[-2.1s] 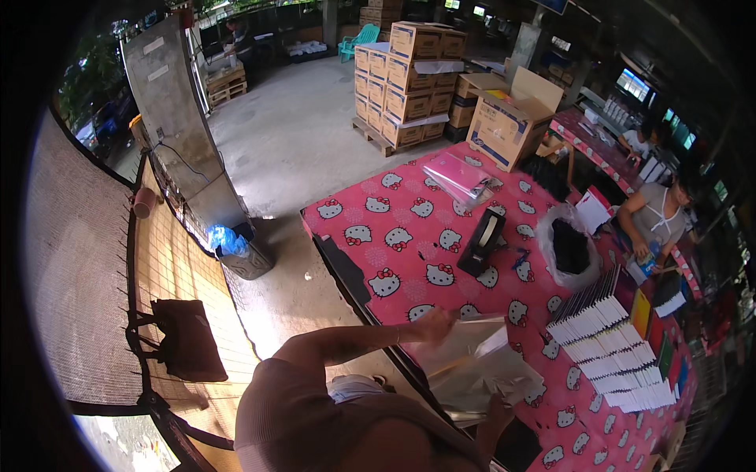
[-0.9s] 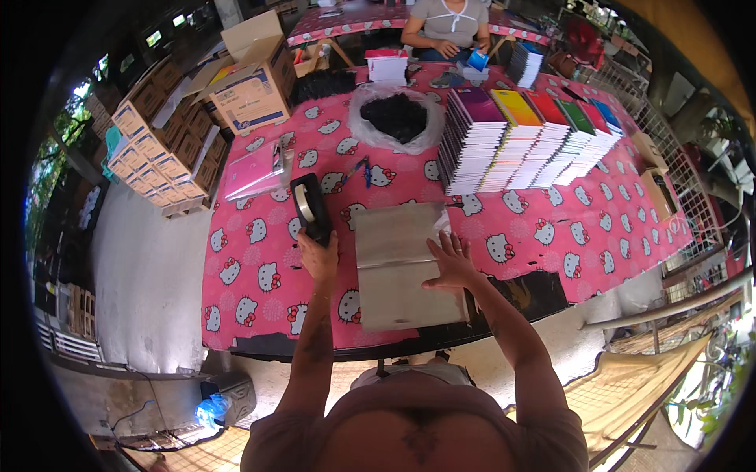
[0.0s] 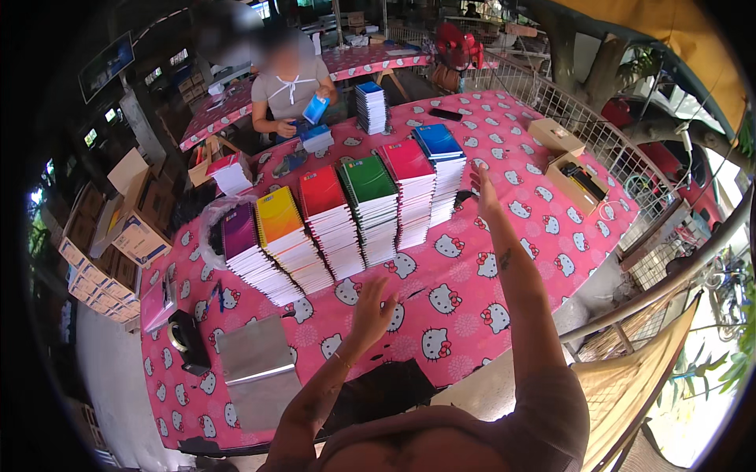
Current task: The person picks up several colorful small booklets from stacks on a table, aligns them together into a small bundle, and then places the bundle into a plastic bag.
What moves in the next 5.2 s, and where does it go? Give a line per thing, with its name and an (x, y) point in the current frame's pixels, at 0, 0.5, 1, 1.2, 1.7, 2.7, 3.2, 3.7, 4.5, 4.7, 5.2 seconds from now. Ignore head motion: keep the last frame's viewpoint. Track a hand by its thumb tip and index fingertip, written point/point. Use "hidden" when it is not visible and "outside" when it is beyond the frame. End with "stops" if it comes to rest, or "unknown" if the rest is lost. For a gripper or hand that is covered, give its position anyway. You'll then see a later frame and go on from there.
tall stack of blue notebooks: (443, 168) (435, 169) (436, 175) (438, 185) (457, 181) stops
pink spiral notebook: (406, 159) (406, 159) (406, 159) (406, 159) (413, 155) (377, 374) (377, 374) hidden hidden hidden hidden
blue spiral notebook: (437, 139) (437, 139) (437, 139) (437, 139) (453, 154) (395, 342) (395, 342) (395, 342) (395, 342) (395, 342) hidden
red spiral notebook: (321, 190) (321, 190) (321, 190) (321, 190) (321, 190) (326, 188) (351, 339) (372, 362) (359, 331) stops
green spiral notebook: (367, 178) (367, 178) (367, 178) (367, 178) (367, 178) (378, 178) (394, 347) (398, 348) (399, 361) stops
yellow spiral notebook: (278, 215) (278, 215) (278, 215) (278, 215) (278, 215) (278, 215) (278, 215) (278, 215) (278, 215) (278, 208) (385, 363)
red spiral notebook: hidden hidden hidden hidden hidden hidden (324, 194) (324, 194) (324, 194) (323, 185) (396, 325)
left hand: (396, 297)/(388, 278) (453, 235)/(422, 219) (449, 234)/(429, 221) (446, 246)/(431, 229) (417, 181)/(419, 164) (363, 225)/(346, 202) (325, 308)/(327, 304) (374, 362)/(346, 355) (342, 289)/(308, 269) (286, 235)/(281, 208) (388, 320)/(378, 324)
right hand: (480, 166)/(472, 168) (445, 226)/(453, 200) (445, 227)/(452, 210) (445, 235)/(450, 220) (476, 194)/(463, 174) (399, 231)/(393, 198) (408, 379)/(397, 371) (407, 354)/(406, 319) (363, 260)/(358, 229) (327, 218)/(315, 204) (410, 311)/(388, 298)

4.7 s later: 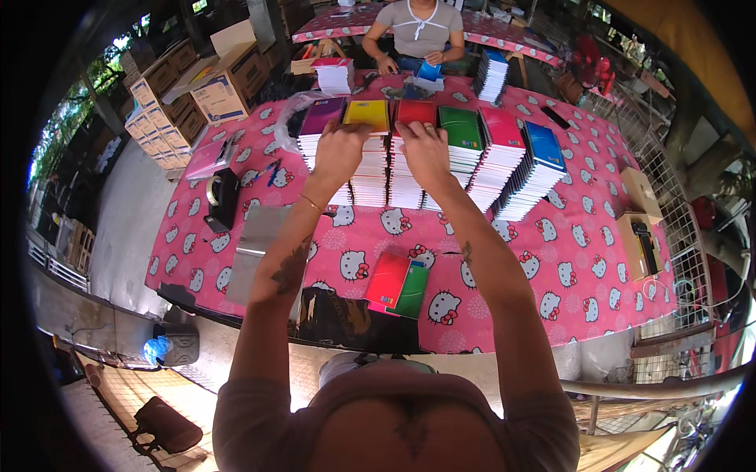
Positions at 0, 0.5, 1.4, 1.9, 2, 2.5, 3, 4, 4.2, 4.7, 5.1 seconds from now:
green spiral notebook: (411, 290) (411, 290) (411, 290) (411, 290) (411, 290) (417, 270) (417, 270) (369, 292) (365, 291) hidden hidden
yellow spiral notebook: (366, 114) (389, 298) (375, 294) (375, 294) (375, 294) (375, 294) (375, 294) (316, 292) (328, 280) hidden hidden
red spiral notebook: (416, 113) (417, 270) (415, 310) (415, 310) (415, 310) (416, 317) hidden hidden hidden hidden hidden
purple spiral notebook: (321, 116) (321, 116) (321, 116) (330, 113) (299, 159) (424, 347) (402, 309) (375, 321) (378, 310) (397, 310) hidden
yellow spiral notebook: hidden (366, 120) (366, 120) (377, 117) (357, 125) (402, 296) (410, 278) (372, 327) (363, 339) hidden hidden
bundle of colorful spiral notebooks: hidden hidden hidden hidden hidden hidden hidden hidden hidden (381, 311) (358, 282)
left hand: (363, 140)/(369, 116) (413, 263)/(401, 263) (372, 208)/(364, 186) (304, 121)/(307, 106) (279, 135)/(283, 120) (402, 310)/(395, 295) (395, 300)/(390, 282) (353, 287)/(354, 268) (359, 268)/(362, 259) (345, 309)/(358, 288) (351, 304)/(352, 270)
right hand: (406, 145)/(401, 127) (436, 267)/(422, 244) (443, 267)/(447, 255) (367, 154)/(364, 130) (376, 145)/(367, 135) (424, 291)/(414, 283) (439, 286)/(440, 278) (385, 307)/(398, 296) (386, 293)/(398, 289) (393, 291)/(391, 294) (385, 296)/(395, 267)

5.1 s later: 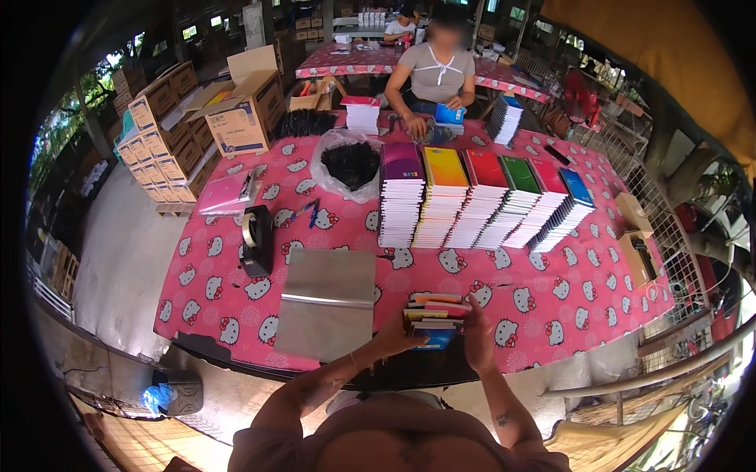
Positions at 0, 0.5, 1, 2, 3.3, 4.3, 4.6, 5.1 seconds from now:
bundle of colorful spiral notebooks: (435, 320) (431, 321) (425, 328) (430, 334) (332, 297) (326, 294) (327, 295) (333, 296)
clear plastic wrapper: hidden hidden hidden hidden (330, 327) (304, 314) (304, 307) (322, 287)
left hand: (428, 342)/(422, 310) (430, 347)/(421, 309) (421, 351)/(415, 313) (430, 362)/(432, 311) (297, 287)/(301, 299) (293, 292)/(298, 300) (290, 276)/(305, 288) (313, 257)/(314, 256)
right hand: (474, 328)/(467, 302) (420, 341)/(451, 302) (410, 345)/(437, 311) (420, 350)/(438, 315) (361, 301)/(361, 304) (311, 335)/(312, 314) (310, 333)/(313, 309) (314, 330)/(315, 306)

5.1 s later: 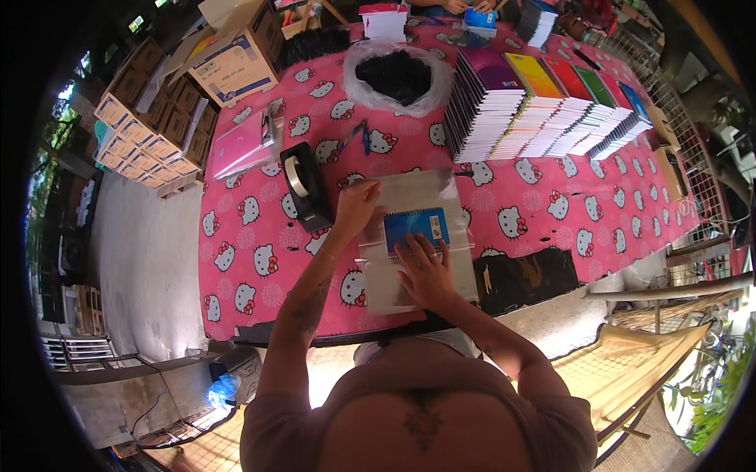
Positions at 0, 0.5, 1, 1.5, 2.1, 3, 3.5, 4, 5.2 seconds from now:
clear plastic wrapper: (396, 222) (417, 209) (417, 218) (412, 226) (405, 227) (410, 231) (407, 231) (407, 232) (417, 222)
left hand: (377, 190)/(375, 188) (402, 187)/(401, 179) (401, 199)/(403, 192) (409, 236)/(410, 231) (414, 250)/(415, 233) (300, 225)/(302, 226) (301, 234)/(300, 234) (292, 247)/(289, 247) (400, 243)/(396, 221)
right hand: (401, 275)/(399, 247) (406, 271)/(398, 246) (406, 267)/(395, 244) (400, 267)/(396, 248) (427, 246)/(423, 218) (430, 258)/(425, 235) (427, 257)/(425, 238) (427, 258)/(424, 238) (432, 190)/(424, 197)

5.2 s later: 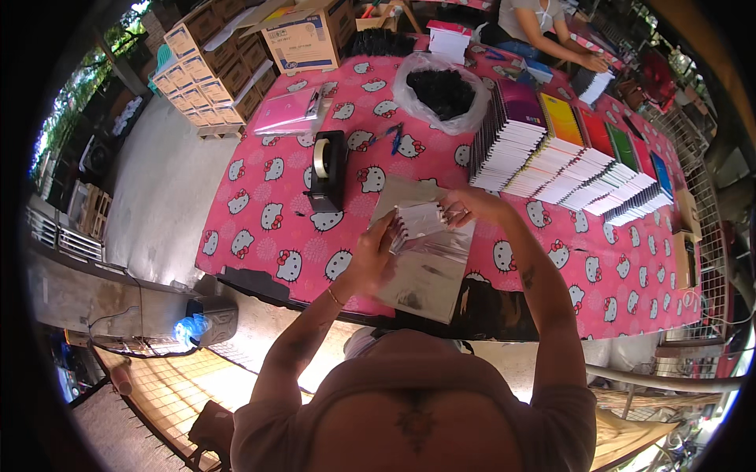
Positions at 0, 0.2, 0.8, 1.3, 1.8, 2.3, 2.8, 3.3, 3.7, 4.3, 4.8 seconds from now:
bundle of colorful spiral notebooks: (421, 223) (414, 224) (431, 212) (422, 219) (412, 213) (431, 213) (424, 214) (424, 222) (424, 219) stops
clear plastic wrapper: (421, 227) (415, 226) (431, 214) (420, 216) (410, 204) (432, 209) (426, 206) (425, 214) stops
left hand: (397, 239)/(400, 218) (399, 240)/(395, 209) (403, 222)/(397, 180) (319, 195)/(321, 194) (390, 192)/(394, 185) (421, 195)/(426, 192) (432, 189)/(431, 160) (415, 214)/(426, 200) (429, 202)/(431, 189) (321, 188)/(313, 189) (307, 201)/(305, 201)
right hand: (443, 201)/(435, 207) (430, 242)/(433, 203) (440, 229)/(463, 189) (414, 214)/(420, 193) (403, 214)/(411, 191) (442, 235)/(457, 205) (441, 210)/(441, 191) (438, 222)/(438, 200) (436, 211)/(440, 193) (433, 204)/(445, 186) (439, 204)/(450, 187)

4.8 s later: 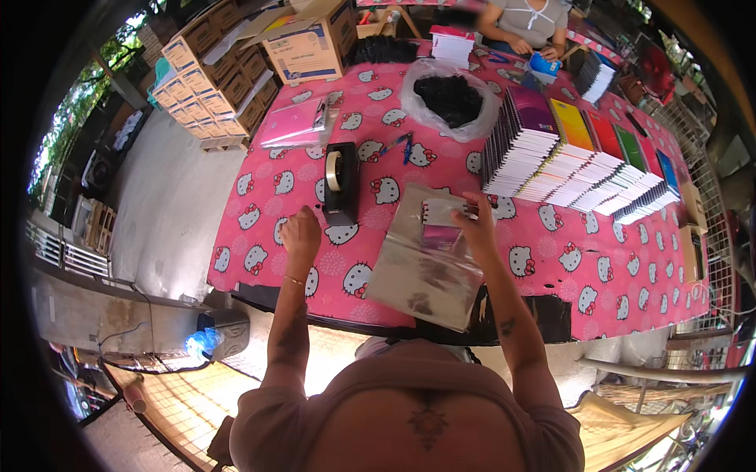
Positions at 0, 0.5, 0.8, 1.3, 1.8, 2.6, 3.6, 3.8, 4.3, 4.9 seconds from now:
bundle of colorful spiral notebooks: (442, 224) (438, 224) (450, 234) (452, 236) (431, 259) (427, 260) (436, 266) stops
clear plastic wrapper: (442, 221) (439, 221) (451, 232) (457, 225) (435, 252) (432, 247) (439, 255) (436, 259) (431, 253) (436, 262)
left hand: (318, 216)/(316, 216) (438, 200)/(438, 200) (461, 222)/(460, 185) (420, 242)/(411, 215) (329, 208)/(324, 201) (327, 219)/(333, 219) (422, 245)/(429, 241) (435, 244)/(448, 233) (422, 239)/(428, 228) (424, 269)/(439, 249)
right hand: (452, 213)/(462, 195) (448, 213)/(462, 194) (466, 213)/(475, 201) (449, 254)/(452, 228) (444, 252)/(449, 231) (418, 267)/(424, 244) (451, 282)/(457, 249) (436, 284)/(432, 257) (435, 248)/(436, 216) (441, 273)/(437, 238)

